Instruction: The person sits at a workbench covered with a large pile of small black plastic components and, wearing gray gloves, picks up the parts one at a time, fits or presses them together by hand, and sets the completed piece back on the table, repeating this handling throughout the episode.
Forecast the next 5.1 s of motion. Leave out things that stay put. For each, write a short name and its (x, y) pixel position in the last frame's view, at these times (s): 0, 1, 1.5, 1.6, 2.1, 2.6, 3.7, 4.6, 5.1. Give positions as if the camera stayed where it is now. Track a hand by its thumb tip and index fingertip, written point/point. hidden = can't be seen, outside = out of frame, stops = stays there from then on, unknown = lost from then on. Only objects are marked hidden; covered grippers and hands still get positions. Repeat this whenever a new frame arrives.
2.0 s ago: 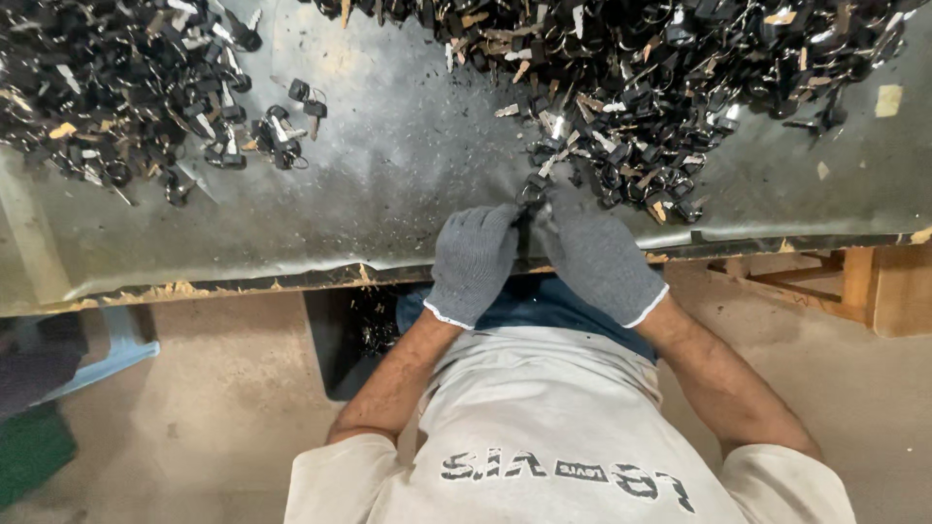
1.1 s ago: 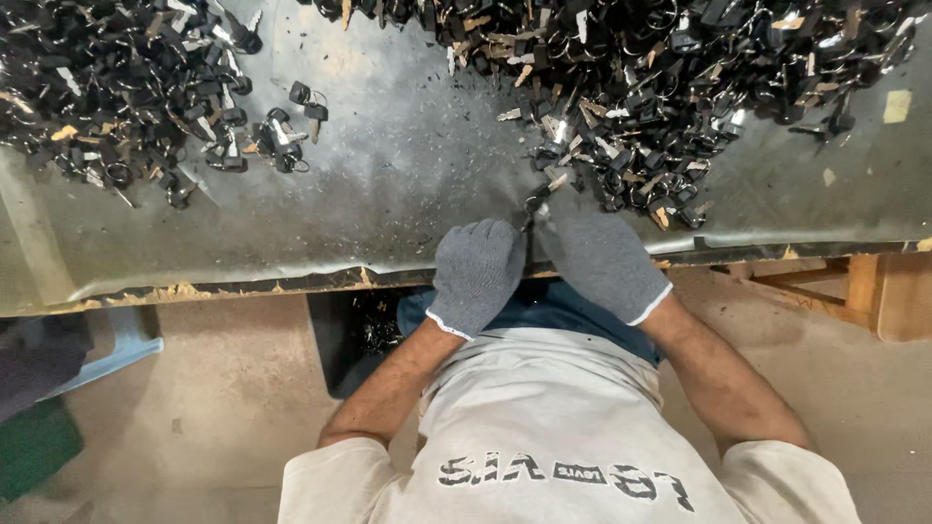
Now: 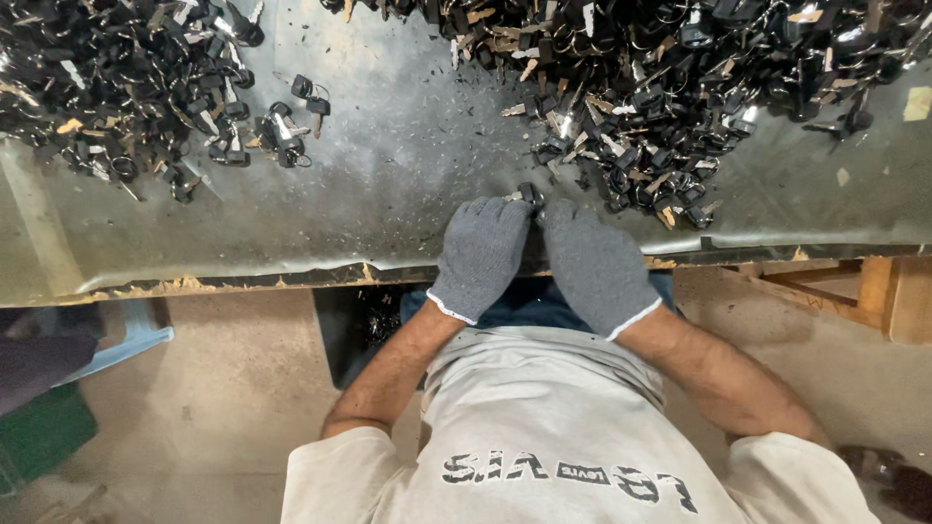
pair of black-headed keys on a ring: (529, 198) (533, 189) (538, 211) (539, 208) (544, 211) (291, 144) stops
left hand: (518, 227)/(522, 205) (517, 227)/(515, 204) (521, 240)/(512, 240) (525, 238)/(513, 240) (522, 235)/(513, 232) (559, 171)/(548, 153) (514, 227)/(519, 209) (511, 227)/(524, 194) (519, 227)/(509, 226)
right hand: (566, 229)/(570, 201) (547, 229)/(562, 188) (536, 252)/(550, 233) (553, 239)/(567, 224) (575, 234)/(579, 199) (562, 241)/(571, 209) (552, 219)/(567, 206) (548, 238)/(553, 219) (552, 245)/(561, 209)

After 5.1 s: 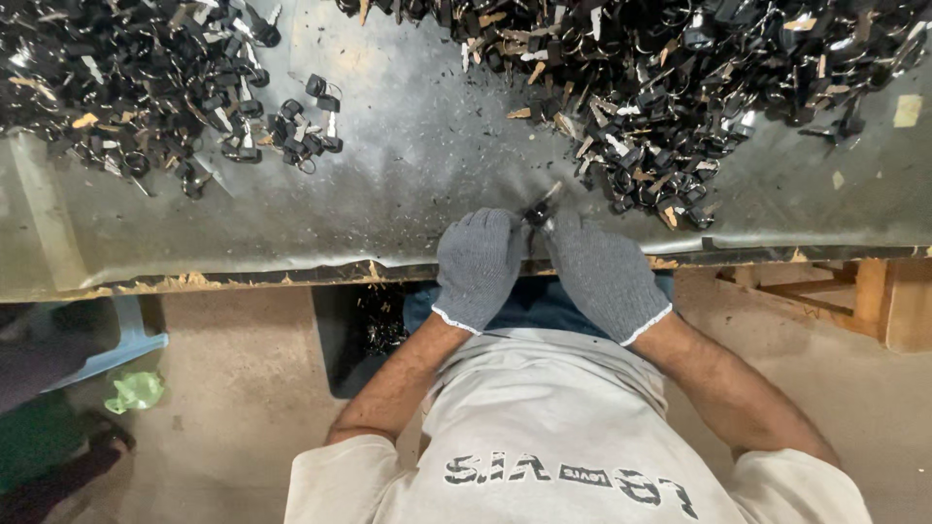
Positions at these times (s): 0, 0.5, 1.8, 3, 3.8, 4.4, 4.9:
pair of black-headed keys on a ring: (537, 213) (538, 217) (533, 202) (528, 194) (538, 216) (531, 211) (314, 133)
small metal trimming blade: (548, 224) hidden hidden hidden (533, 232) (547, 215) (530, 209)
left hand: (522, 230)/(513, 229) (524, 239)/(511, 240) (515, 233)/(517, 214) (512, 234)/(525, 200) (521, 245)/(512, 243) (520, 236)/(514, 233) (519, 133)/(516, 95)
right hand: (554, 249)/(563, 214) (565, 235)/(575, 224) (547, 240)/(549, 230) (551, 239)/(553, 229) (542, 247)/(550, 236) (541, 245)/(541, 227) (536, 229)/(551, 205)

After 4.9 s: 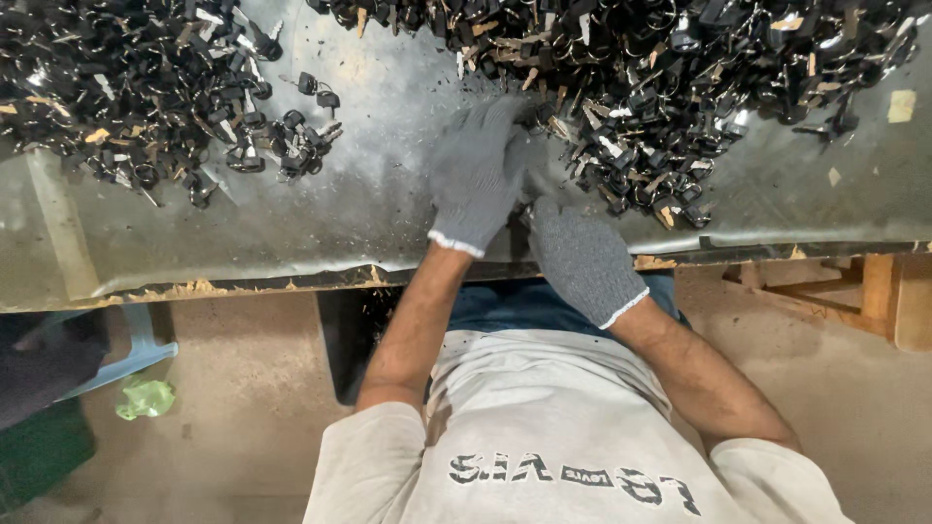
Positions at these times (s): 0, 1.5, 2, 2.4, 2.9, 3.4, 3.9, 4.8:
pair of black-headed keys on a ring: hidden (537, 187) (536, 188) (541, 192) (532, 187) (534, 208) (543, 215) (543, 201)
small metal trimming blade: (530, 213) hidden hidden hidden hidden hidden (552, 237) hidden
left hand: (517, 138)/(512, 101) (518, 222)/(522, 205) (518, 220)/(519, 205) (518, 227)/(522, 198) (516, 230)/(526, 205) (517, 233)/(510, 224) (524, 250)/(510, 251) (525, 227)/(522, 216)
right hand: (537, 232)/(551, 209) (552, 230)/(551, 206) (558, 216)/(571, 196) (545, 217)/(555, 196) (541, 237)/(545, 209) (565, 242)/(571, 229) (549, 246)/(560, 233) (546, 238)/(563, 213)

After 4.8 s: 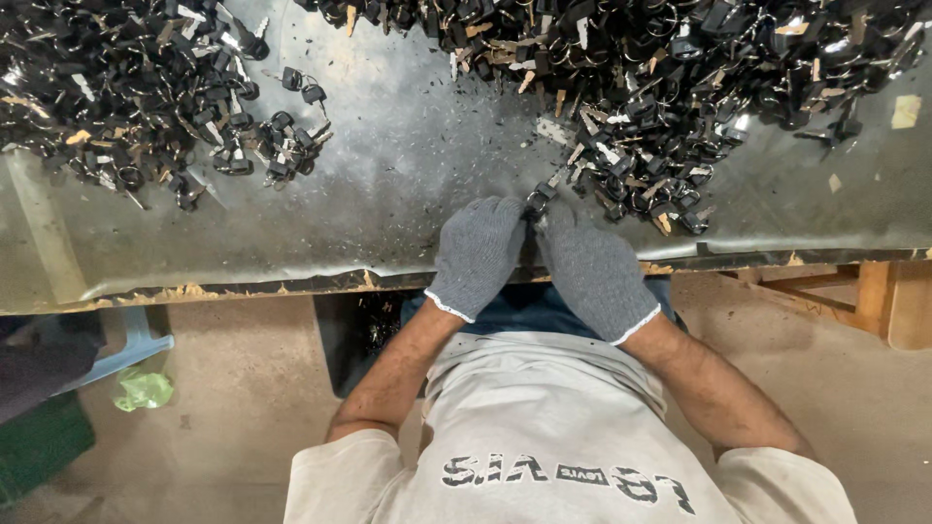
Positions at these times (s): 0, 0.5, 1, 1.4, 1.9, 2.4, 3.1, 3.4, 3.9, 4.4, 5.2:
pair of black-headed keys on a ring: (539, 201) (541, 197) (542, 193) (537, 185) (534, 206) (538, 210) (297, 181) stops
pair of black-headed keys on a ring: hidden hidden hidden hidden hidden hidden (571, 204) (534, 190) (533, 186) stops
left hand: (521, 227)/(518, 215) (520, 226)/(519, 214) (517, 227)/(523, 207) (514, 227)/(525, 197) (521, 231)/(512, 229) (521, 232)/(513, 232) (564, 222)/(562, 200) (513, 220)/(503, 180) (517, 228)/(522, 204) (513, 222)/(518, 207) (515, 228)/(514, 207)
right hand: (542, 238)/(559, 213) (561, 234)/(566, 212) (546, 232)/(557, 213) (540, 236)/(560, 186) (559, 247)/(562, 230) (552, 237)/(565, 208) (548, 267)/(554, 252) (538, 235)/(547, 198) (552, 234)/(555, 204) (557, 217)/(561, 190) (548, 228)/(562, 196)

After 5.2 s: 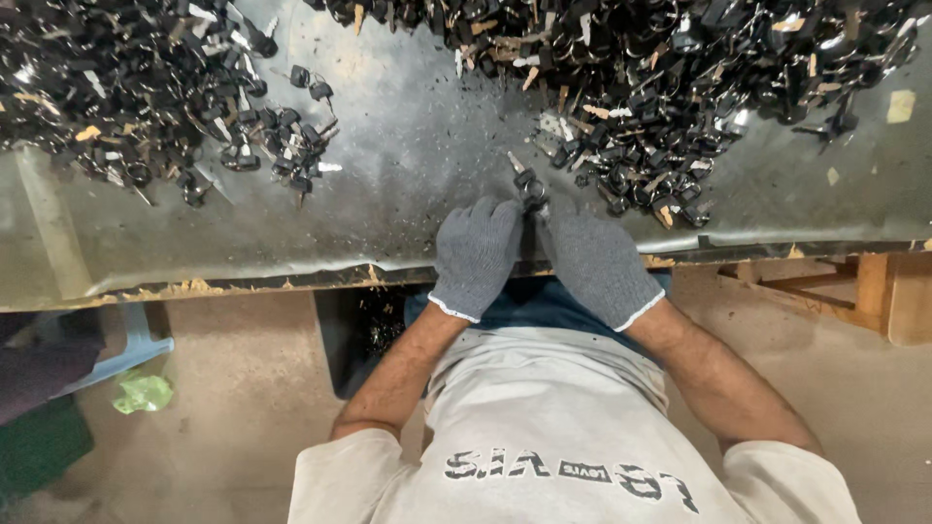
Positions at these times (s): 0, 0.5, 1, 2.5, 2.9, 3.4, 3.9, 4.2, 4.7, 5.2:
pair of black-headed keys on a ring: (529, 186) (537, 200) (537, 202) (530, 189) (527, 183) (540, 207) (317, 112) stops
left hand: (518, 226)/(517, 205) (515, 230)/(529, 202) (526, 225)/(524, 209) (515, 220)/(519, 202) (516, 223)/(526, 189) (523, 232)/(518, 226) (543, 169)/(549, 149) (510, 220)/(513, 200) (511, 221)/(516, 203) (512, 222)/(526, 189)
right hand: (550, 225)/(563, 194) (549, 233)/(560, 223) (543, 230)/(558, 213) (548, 216)/(554, 202) (534, 234)/(545, 213) (557, 232)/(571, 218) (546, 250)/(561, 227) (544, 236)/(555, 215) (547, 227)/(552, 189) (555, 228)/(558, 212)

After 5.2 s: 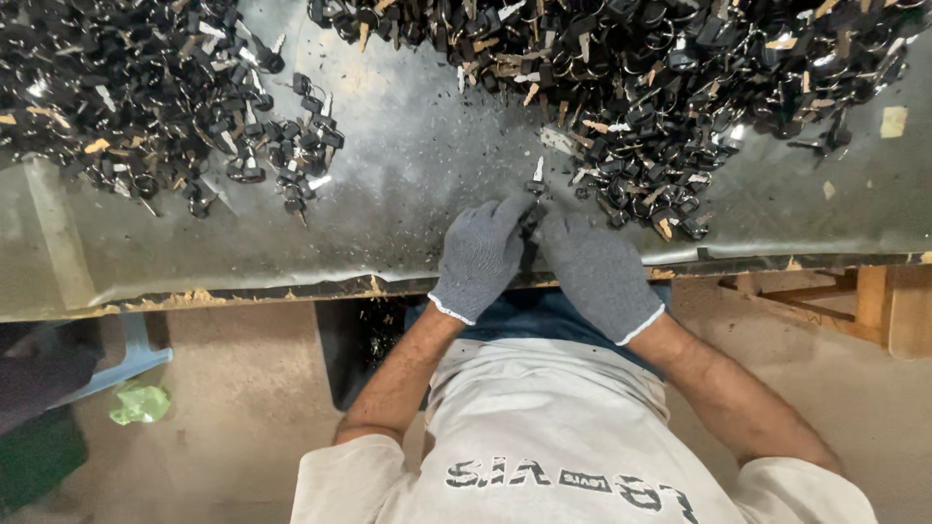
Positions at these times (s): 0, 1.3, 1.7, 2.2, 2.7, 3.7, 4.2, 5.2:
pair of black-headed keys on a ring: hidden (547, 206) (535, 204) (538, 201) (531, 194) (538, 214) (403, 195) (310, 188)
small metal trimming blade: hidden hidden (538, 220) (551, 214) (547, 220) (538, 231) (555, 230) (534, 219)
left hand: (513, 233)/(527, 200) (526, 211)/(537, 190) (516, 227)/(517, 211) (513, 230)/(516, 212) (513, 232)/(518, 202) (521, 242)/(517, 232) (502, 219)/(495, 221) (514, 231)/(514, 213)
right hand: (555, 239)/(558, 223) (555, 248)/(569, 233) (532, 237)/(550, 220) (543, 240)/(556, 214) (557, 240)/(551, 202) (537, 259)/(549, 236) (557, 248)/(582, 227) (538, 240)/(551, 226)

